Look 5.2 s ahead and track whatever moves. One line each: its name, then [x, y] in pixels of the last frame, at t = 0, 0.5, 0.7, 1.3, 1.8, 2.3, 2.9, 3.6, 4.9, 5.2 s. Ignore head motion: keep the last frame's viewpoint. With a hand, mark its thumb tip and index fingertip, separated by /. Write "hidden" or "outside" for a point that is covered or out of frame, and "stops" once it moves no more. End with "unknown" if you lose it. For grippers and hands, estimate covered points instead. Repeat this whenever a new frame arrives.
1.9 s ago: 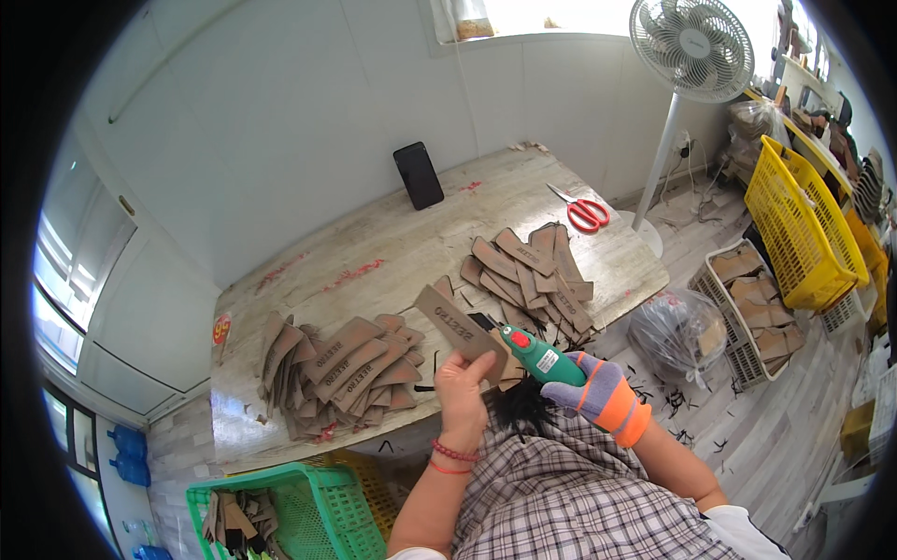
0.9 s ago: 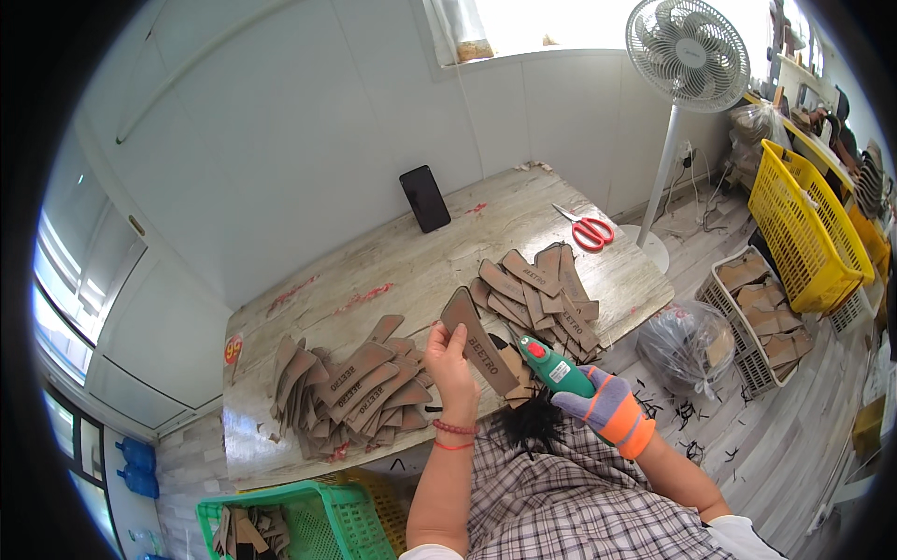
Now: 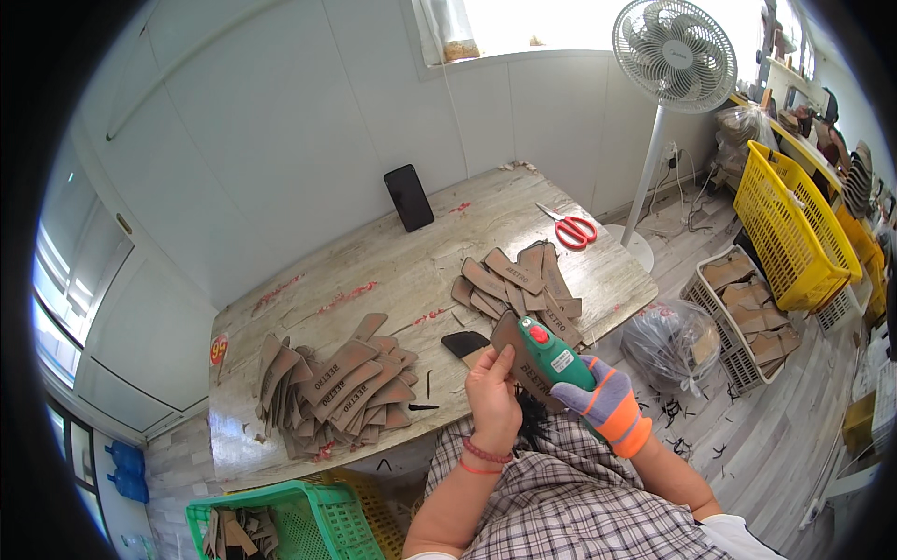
green electric scissors: [555, 356] [562, 362] [560, 367] [557, 384] [554, 388] [555, 376] [552, 391] [548, 389] [541, 381] [547, 378]
brown BEETRO fabric piece: [527, 363] [496, 368] [487, 360] [470, 363] [483, 376] [410, 303] [471, 350] [469, 347] [347, 350] [347, 350]
brown BEETRO fabric piece: [471, 349] [471, 349] [471, 349] [471, 349] [471, 349] [471, 349] hidden hidden [483, 360] [499, 355]
left hand: [506, 349]/[509, 345] [484, 347]/[487, 342] [478, 347]/[480, 344] [467, 357]/[466, 357] [487, 375]/[486, 370] [407, 339]/[406, 337] [489, 361]/[485, 352] [498, 368]/[497, 359] [457, 343]/[457, 343] [478, 341]/[477, 339]
right hand: [554, 389]/[563, 369] [561, 398]/[570, 372] [563, 405]/[571, 374] [569, 418]/[572, 385] [564, 422]/[567, 388] [559, 410]/[564, 388] [553, 422]/[567, 402] [552, 420]/[562, 399] [541, 415]/[557, 394] [547, 410]/[559, 394]

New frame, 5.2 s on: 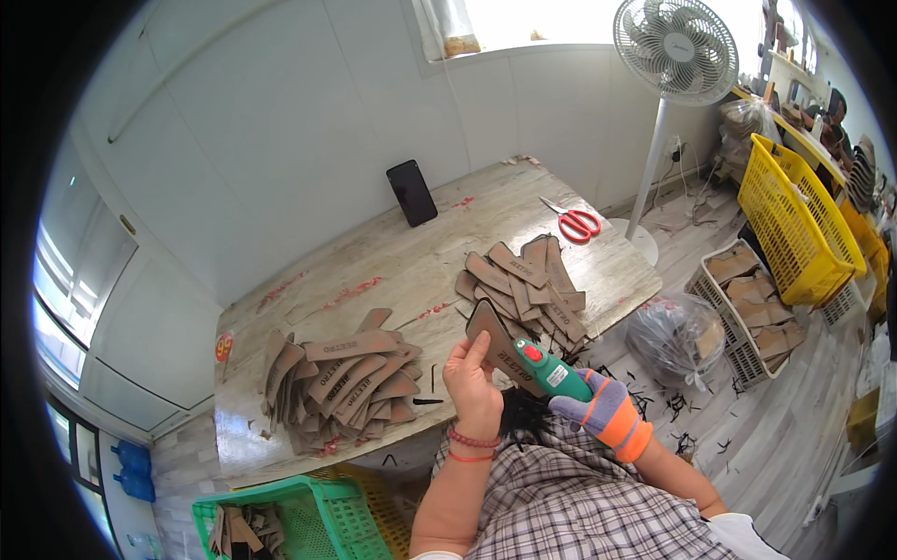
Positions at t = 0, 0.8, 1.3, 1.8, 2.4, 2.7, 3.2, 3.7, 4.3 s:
green electric scissors: [551, 371] [565, 363] [567, 368] [566, 382] [562, 387] [564, 372] [557, 382] [552, 381] [574, 378]
brown BEETRO fabric piece: [503, 349] [517, 381] [498, 368] [482, 362] [497, 377] [489, 337] [468, 354] [464, 342] [363, 360]
left hand: [481, 334]/[481, 333] [503, 353]/[506, 349] [491, 348]/[494, 345] [482, 356]/[481, 355] [499, 374]/[497, 371] [479, 333]/[473, 334] [480, 361]/[479, 357] [495, 356]/[495, 352] [497, 344]/[490, 328]
right hand: [551, 404]/[563, 388] [566, 398]/[574, 374] [570, 404]/[577, 380] [576, 417]/[581, 388] [575, 421]/[577, 387] [568, 407]/[573, 380] [562, 414]/[572, 390] [555, 413]/[569, 393] [572, 407]/[582, 388]

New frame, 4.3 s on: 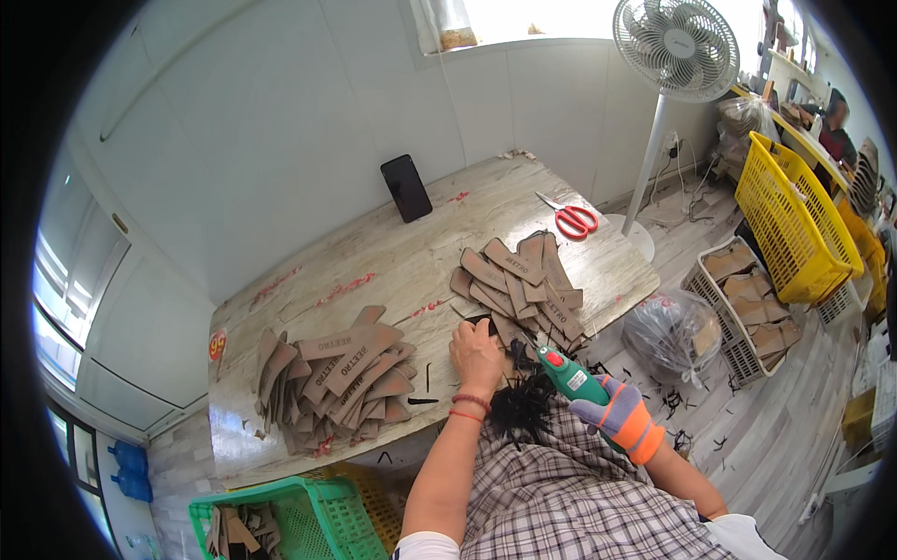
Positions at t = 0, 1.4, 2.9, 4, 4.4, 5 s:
brown BEETRO fabric piece: [493, 336] [518, 352] [485, 364] [378, 349] [368, 359] [368, 359]
brown BEETRO fabric piece: hidden hidden hidden hidden [497, 321] [458, 349]
left hand: [492, 342]/[485, 326] [504, 348]/[503, 345] [479, 357]/[478, 358] [383, 332]/[378, 335] [504, 323]/[487, 323] [453, 358]/[449, 355]

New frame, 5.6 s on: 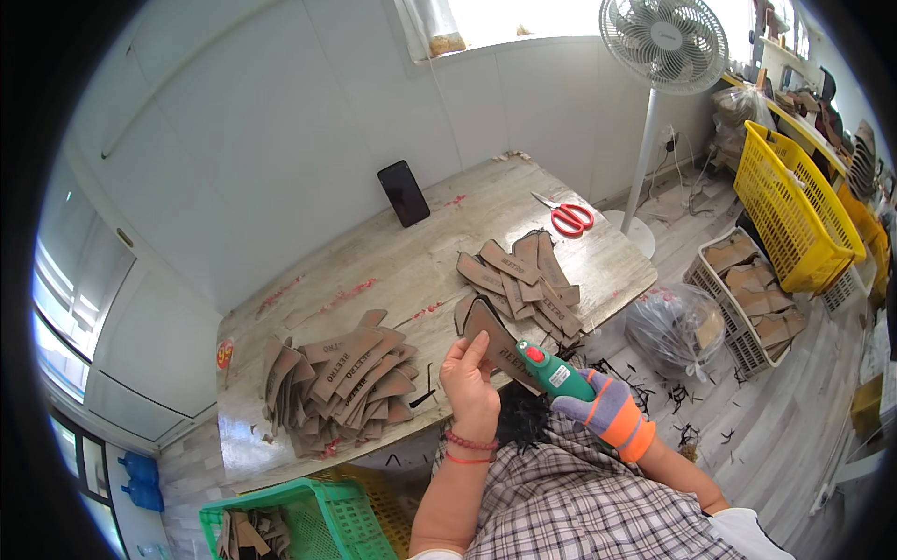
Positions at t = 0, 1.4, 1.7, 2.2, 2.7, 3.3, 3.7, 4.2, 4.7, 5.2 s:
green electric scissors: [554, 372] [569, 370] [570, 380] [564, 389] [566, 381] [573, 375] [563, 376] [570, 368] [574, 371] [574, 374]
brown BEETRO fabric piece: [499, 344] [493, 361] [487, 360] [494, 375] [400, 351] hidden hidden hidden hidden hidden
brown BEETRO fabric piece: [511, 357] [511, 357] [511, 357] [511, 357] [511, 357] [517, 356] [516, 347] [536, 360] [518, 382] [508, 372]
left hand: [481, 335]/[477, 337] [486, 353]/[488, 351] [482, 356]/[480, 355] [491, 371]/[487, 369] [405, 347]/[399, 346] [498, 345]/[485, 338] [491, 333]/[494, 332] [519, 347]/[521, 347] [512, 355]/[514, 351] [504, 354]/[507, 348]
right hand: [554, 405]/[564, 387] [572, 404]/[577, 381] [577, 413]/[582, 387] [576, 423]/[577, 388] [569, 413]/[575, 388] [575, 403]/[582, 390] [563, 406]/[575, 385] [569, 397]/[577, 379] [574, 402]/[581, 384] [575, 409]/[582, 388]

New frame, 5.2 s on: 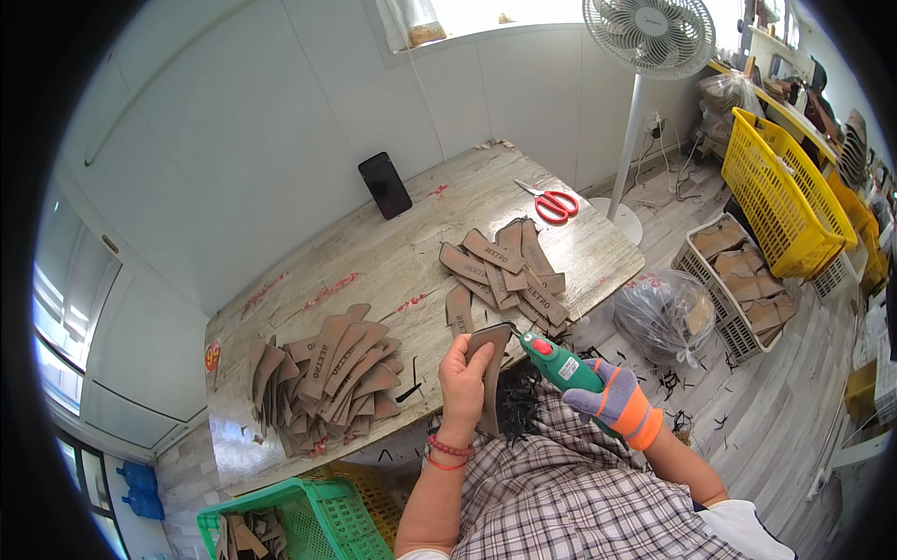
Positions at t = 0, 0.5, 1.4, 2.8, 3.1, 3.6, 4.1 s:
green electric scissors: [561, 364] [561, 372] [542, 377] [552, 371] [556, 368] [561, 357] [564, 361]
brown BEETRO fabric piece: [491, 364] [480, 353] [465, 363] [347, 355] stops
brown BEETRO fabric piece: [460, 312] [460, 312] [460, 312] [492, 343] [504, 345] [529, 374] [492, 366]
left hand: [489, 345]/[492, 338] [482, 351]/[482, 350] [462, 362]/[459, 362] [474, 334]/[474, 331] [488, 333]/[489, 332] [509, 350]/[512, 349] [490, 343]/[493, 339]

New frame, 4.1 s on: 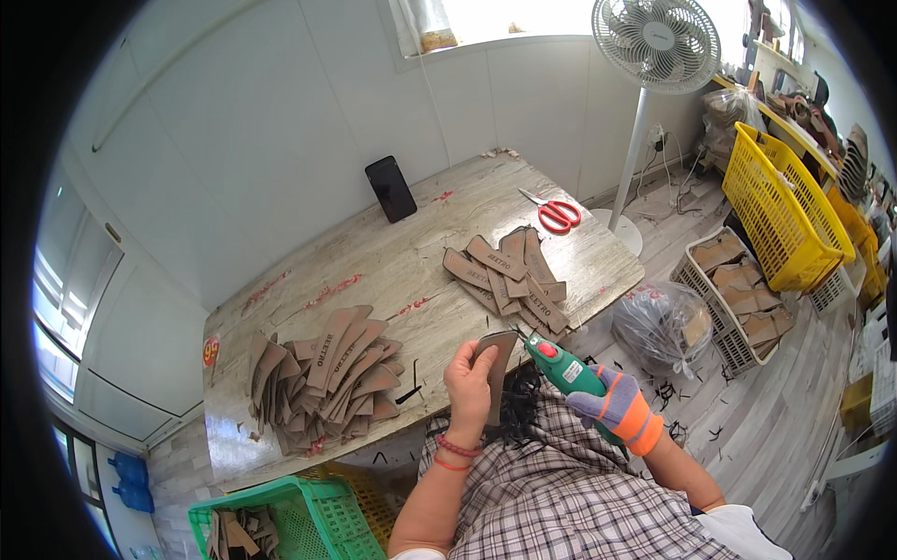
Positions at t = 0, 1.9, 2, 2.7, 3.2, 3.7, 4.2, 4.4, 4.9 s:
green electric scissors: [563, 367] [568, 368] [568, 368] [595, 372] [587, 379] [571, 349] [567, 353] [572, 349] [580, 347]
brown BEETRO fabric piece: [495, 370] [339, 334] [338, 335] [319, 348] stops
brown BEETRO fabric piece: hidden hidden hidden hidden [485, 320] [503, 316] [522, 324] [525, 322] [537, 361]
pile of brown fabric pieces: [506, 279] [506, 279] [506, 279] [516, 307] [511, 350] [523, 351] stops
left hand: [491, 348]/[495, 344] [356, 325]/[350, 329] [336, 321]/[329, 323] [523, 315]/[510, 288] [476, 319]/[451, 303] [479, 299]/[481, 293] [500, 312]/[497, 313] [511, 319]/[510, 319] [520, 337]/[524, 333]
right hand: [567, 399]/[573, 386] [570, 401]/[574, 381] [574, 400]/[578, 381] [595, 400]/[597, 385] [589, 406]/[590, 392] [569, 382]/[579, 366] [565, 387]/[571, 369] [571, 386]/[575, 367] [578, 382]/[584, 361]

